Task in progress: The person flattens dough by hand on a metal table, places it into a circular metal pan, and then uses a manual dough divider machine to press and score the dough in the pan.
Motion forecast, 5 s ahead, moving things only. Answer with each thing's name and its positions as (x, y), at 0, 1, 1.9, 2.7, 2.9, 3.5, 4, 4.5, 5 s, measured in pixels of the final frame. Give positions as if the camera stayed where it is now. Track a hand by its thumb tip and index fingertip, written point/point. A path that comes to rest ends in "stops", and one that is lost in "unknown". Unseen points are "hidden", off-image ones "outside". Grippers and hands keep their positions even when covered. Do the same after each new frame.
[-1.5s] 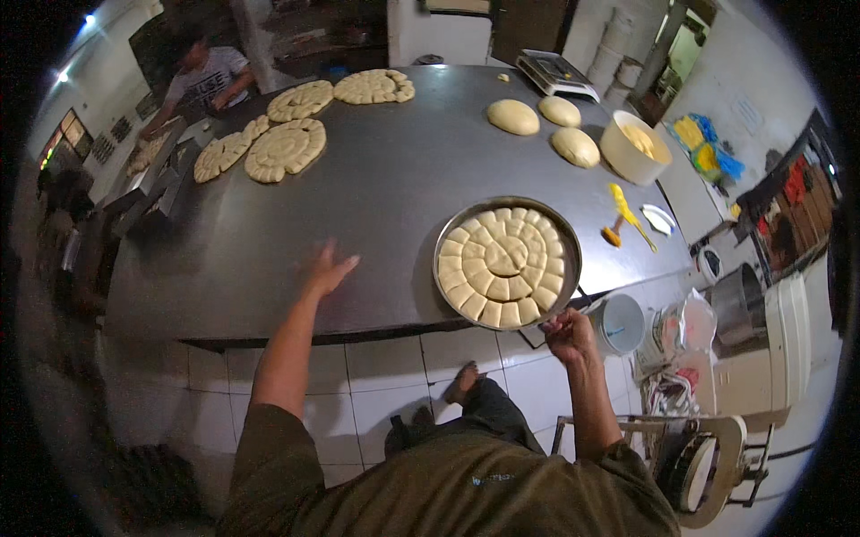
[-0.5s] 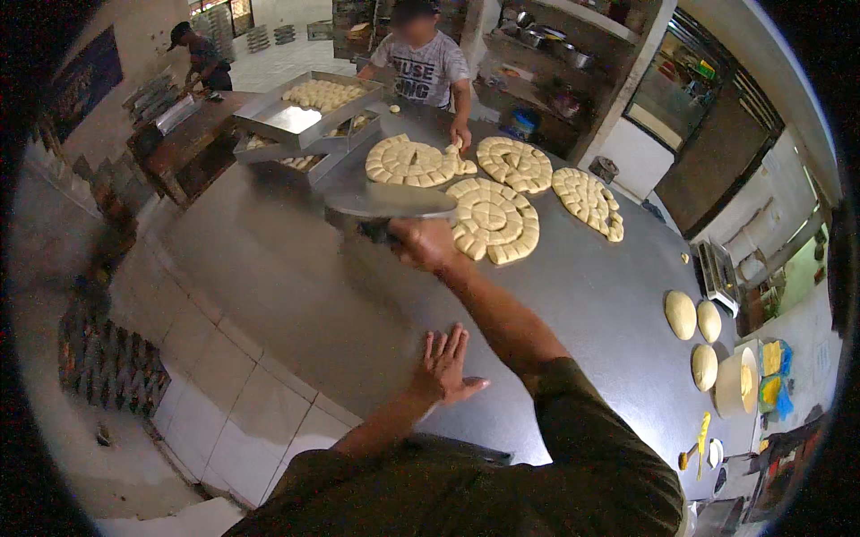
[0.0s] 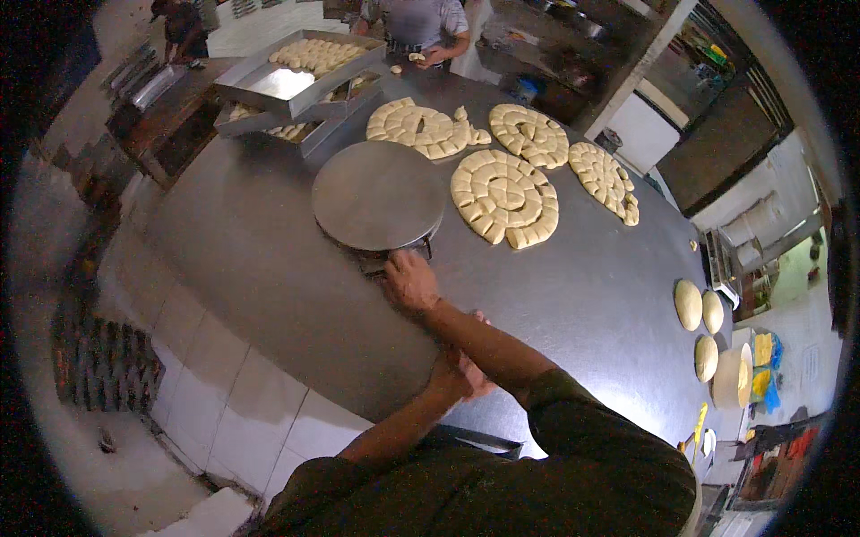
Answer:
round metal pan with handle: (379, 199) (495, 165) (550, 352) stops
large piece of dough: (688, 305) (688, 305) (688, 305) (684, 292) (672, 289) (691, 383) (651, 411) (627, 429) (635, 420)
left hand: (500, 372)/(482, 330) (496, 367)/(481, 320) (601, 319)/(595, 284) (636, 401)/(636, 362) (642, 398)/(642, 357) (640, 392)/(643, 352) (652, 400)/(632, 363) (635, 418)/(623, 374) (650, 406)/(641, 368)
right hand: (377, 280)/(389, 265) (576, 208)/(568, 219) (628, 411)/(619, 412) (704, 278)/(683, 279) (681, 278)/(667, 276) (669, 393)/(687, 373) (682, 409)/(670, 408) (658, 416)/(637, 425) (663, 418)/(648, 417)

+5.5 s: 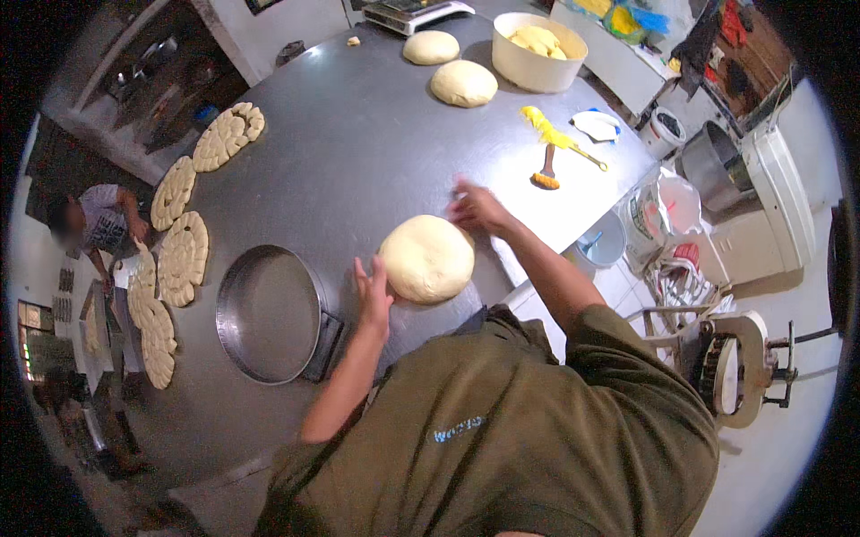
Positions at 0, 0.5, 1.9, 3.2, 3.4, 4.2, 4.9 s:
large piece of dough: (426, 258) (423, 263) (423, 247) (421, 252) (414, 250) (423, 267) (411, 237)
left hand: (374, 257)/(367, 258) (396, 246)/(354, 226) (456, 272)/(415, 213) (426, 300)/(405, 249) (385, 241)/(390, 233) (417, 248)/(417, 229) (398, 262)/(372, 235)
right hand: (460, 178)/(450, 197) (444, 213)/(472, 194) (411, 255)/(425, 214) (420, 231)/(445, 189) (384, 224)/(411, 183) (442, 254)/(460, 234) (480, 216)/(467, 182)

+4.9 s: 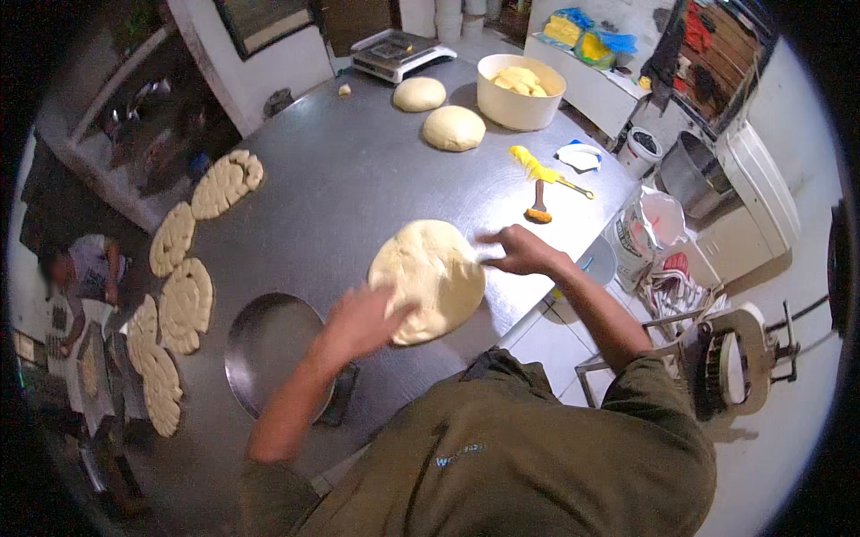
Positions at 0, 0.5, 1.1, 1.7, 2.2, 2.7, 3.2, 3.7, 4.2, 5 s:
round metal pan with handle: (278, 357) (278, 357) (278, 357) (278, 357) (278, 357) (278, 357) (307, 356) (301, 355) (300, 353) (310, 340)
large piece of dough: (426, 281) (420, 273) (424, 276) (423, 279) (421, 277) (537, 304) (290, 300) (292, 358) (294, 357) (306, 341)
left hand: (417, 304)/(387, 282) (428, 250)/(396, 216) (324, 264)/(350, 258) (379, 268)/(355, 264) (410, 278)/(393, 272) (294, 369)/(263, 354) (274, 409)/(259, 400) (263, 393)/(254, 380) (270, 400)/(251, 390) (339, 398)/(296, 344)
right hand: (485, 257)/(470, 227) (407, 269)/(408, 214) (510, 228)/(473, 233) (406, 251)/(418, 212) (450, 243)/(437, 245) (481, 288)/(477, 282) (277, 324)/(261, 282) (286, 401)/(266, 379) (268, 344)/(267, 311) (303, 314)/(312, 281)

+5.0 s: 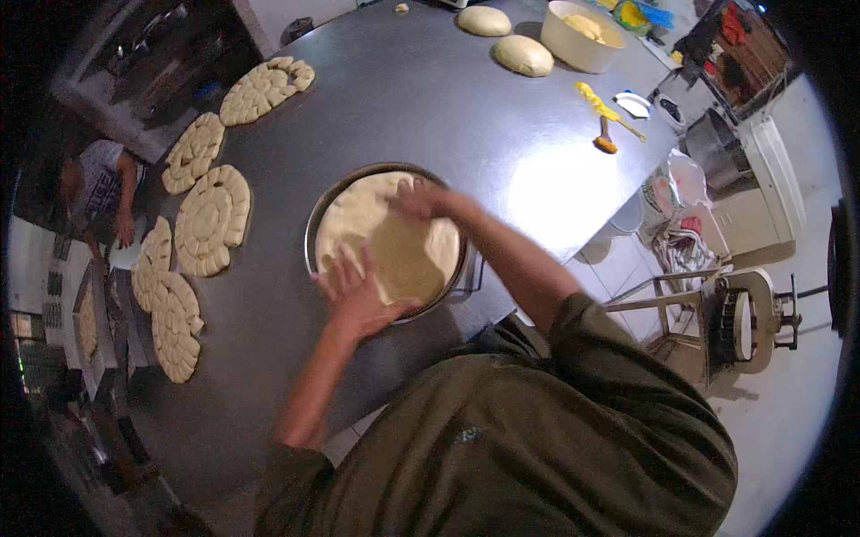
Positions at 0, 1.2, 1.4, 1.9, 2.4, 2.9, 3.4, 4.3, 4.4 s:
round metal pan with handle: (387, 242) (416, 241) (415, 241) (413, 240) (415, 240) (589, 301) (688, 363) (701, 332) (701, 332)
large piece of dough: (387, 242) (414, 242) (414, 240) (412, 240) (417, 238) (590, 302) (691, 363) hidden hidden
left hand: (421, 306)/(369, 248) (492, 337)/(470, 271) (485, 328)/(468, 268) (360, 307)/(347, 295) (342, 300)/(312, 290) (333, 278)/(303, 266) (516, 252)/(511, 204) (503, 239)/(513, 194) (514, 237)/(525, 196)
right hand: (382, 212)/(388, 180) (403, 208)/(431, 189) (392, 210)/(413, 181) (403, 177)/(418, 181) (476, 199)/(484, 197) (599, 353)/(593, 350) (678, 385)/(674, 385) (713, 366)/(696, 349) (712, 364)/(693, 350)

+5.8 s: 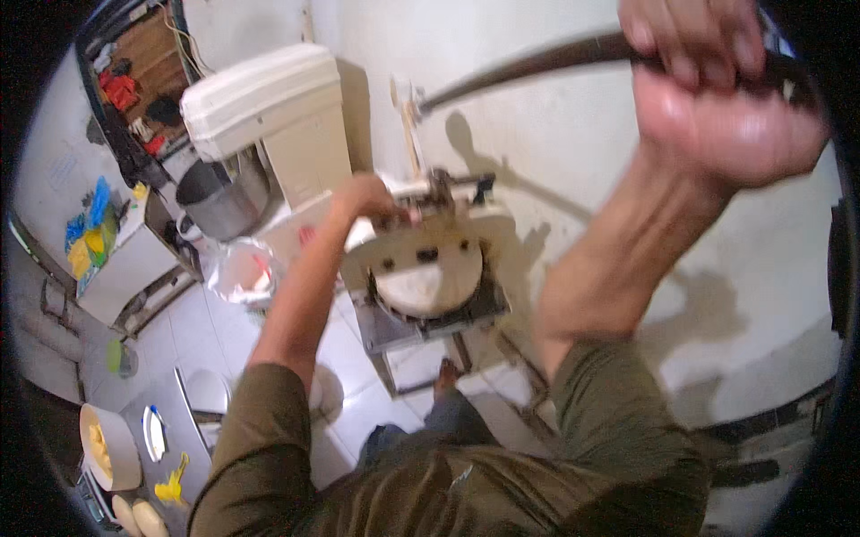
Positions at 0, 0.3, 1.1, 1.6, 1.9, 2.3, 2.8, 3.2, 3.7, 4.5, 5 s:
round metal pan with handle: (430, 320) (430, 320) (430, 320) (430, 320) (430, 320) (430, 320) (430, 320) (430, 320) (430, 320) (473, 378) (466, 403)
large piece of dough: hidden hidden hidden hidden hidden hidden hidden hidden hidden (471, 380) (433, 400)
long dark dough divider lever: (591, 54) (536, 73) (542, 198) (540, 208) (534, 148) (567, 165) (412, 62) (400, 77) outside stops
white and black divider latch handle: (430, 187) (418, 191) (430, 187) (430, 187) (430, 187) (430, 187) (444, 177) (427, 174) (423, 162) (415, 128) (415, 128)
left hand: (410, 223)/(375, 213) (408, 199)/(363, 212) (642, 278)/(609, 285) (631, 287)/(597, 291) (633, 191)/(600, 204) (510, 211)/(508, 126) (406, 142)/(392, 157) (392, 199)/(360, 188) (391, 197)/(371, 180) outside outside

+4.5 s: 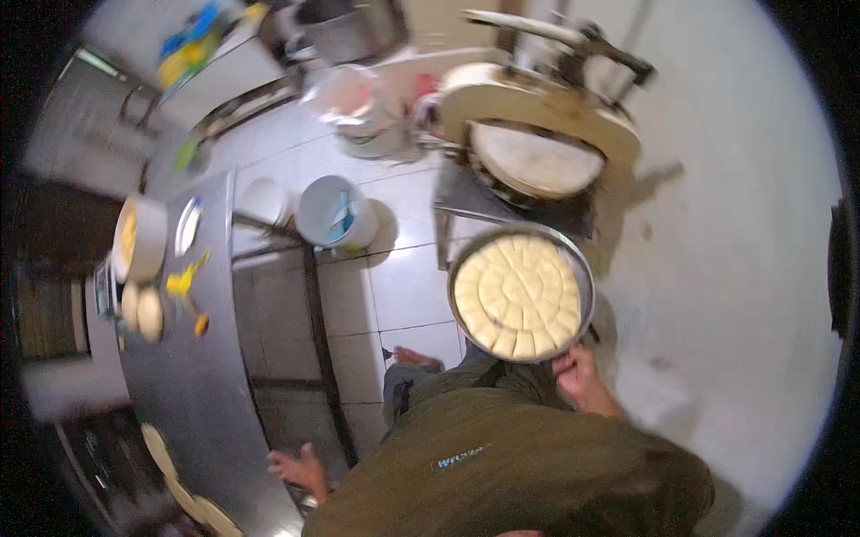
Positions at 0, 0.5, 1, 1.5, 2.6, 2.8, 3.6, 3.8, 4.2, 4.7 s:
round metal pan with handle: (521, 294) (504, 309) (479, 400) outside outside (127, 490) (288, 495) (288, 495) (308, 478) (320, 489)
large piece of dough: (517, 297) (471, 290) (392, 381) hidden (222, 517) stops
left hand: (297, 450)/(262, 459) outside (465, 532)/outside (385, 533)/outside outside outside outside outside (401, 510)/(392, 521) (391, 491)/(373, 494)
right hand: (563, 352)/(563, 341) (584, 277)/(547, 270) (378, 219)/(404, 220) outside/(230, 534) (156, 521)/(151, 502) (127, 439)/(141, 427) (353, 378)/(329, 345) (272, 269)/(281, 227) (248, 270)/(237, 223) (354, 445)/(310, 448)

